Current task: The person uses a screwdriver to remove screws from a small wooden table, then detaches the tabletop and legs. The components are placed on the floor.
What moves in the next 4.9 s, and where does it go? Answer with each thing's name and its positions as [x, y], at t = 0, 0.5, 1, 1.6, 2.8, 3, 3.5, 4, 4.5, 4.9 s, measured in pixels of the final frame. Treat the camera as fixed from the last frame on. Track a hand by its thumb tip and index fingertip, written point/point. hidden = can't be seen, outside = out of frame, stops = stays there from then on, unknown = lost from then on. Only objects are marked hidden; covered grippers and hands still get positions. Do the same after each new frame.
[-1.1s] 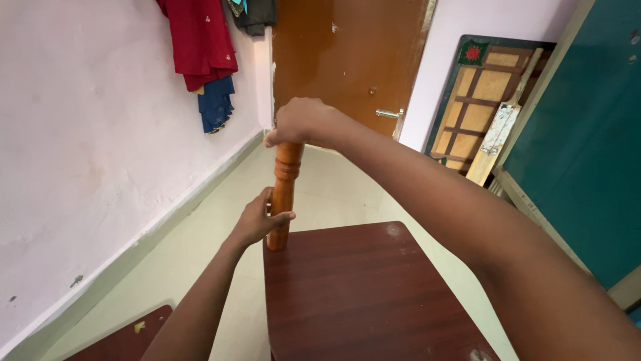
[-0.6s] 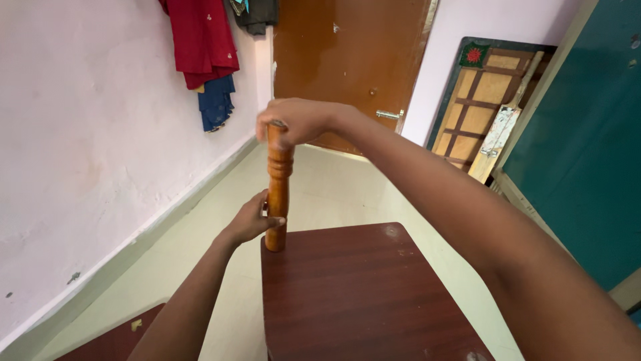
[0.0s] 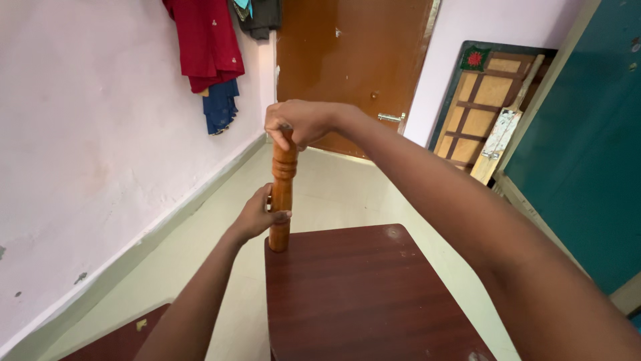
light orange turned wooden leg: [282, 191] [281, 189] [287, 189] [277, 183] [283, 189] [296, 188] [270, 129] [181, 231] outside outside
left hand: [292, 214]/[283, 188] [290, 215]/[282, 187] [304, 207]/[277, 194] [293, 195]/[267, 181] [298, 204]/[288, 181] [300, 202]/[293, 177] [285, 139]/[266, 121] [167, 187]/[187, 200] outside outside
right hand: [293, 151]/[279, 140] [283, 153]/[273, 135] [271, 141]/[293, 132] [271, 132]/[302, 129] [283, 134]/[279, 140] [263, 133]/[280, 124] [261, 69]/[262, 42] [159, 257]/[172, 228] outside outside

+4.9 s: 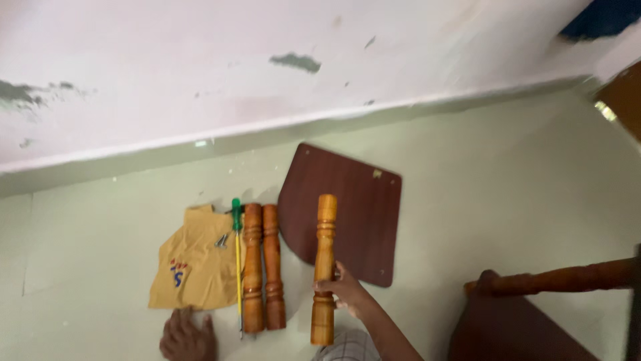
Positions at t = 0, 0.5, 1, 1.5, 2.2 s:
light orange turned wooden leg: [324, 269] [303, 257] [295, 260] [277, 262] [295, 266]
amber turned wooden leg: [252, 268] [252, 268] [252, 268] [237, 265] [254, 260]
left hand: [202, 312]/[181, 308] [202, 315]/[189, 301] [207, 311]/[192, 297] [247, 291]/[236, 272] [268, 285]/[261, 256]
right hand: [313, 286]/[328, 263] [293, 274]/[309, 253] [275, 268]/[288, 252] [254, 272]/[281, 258] [273, 277]/[289, 256]

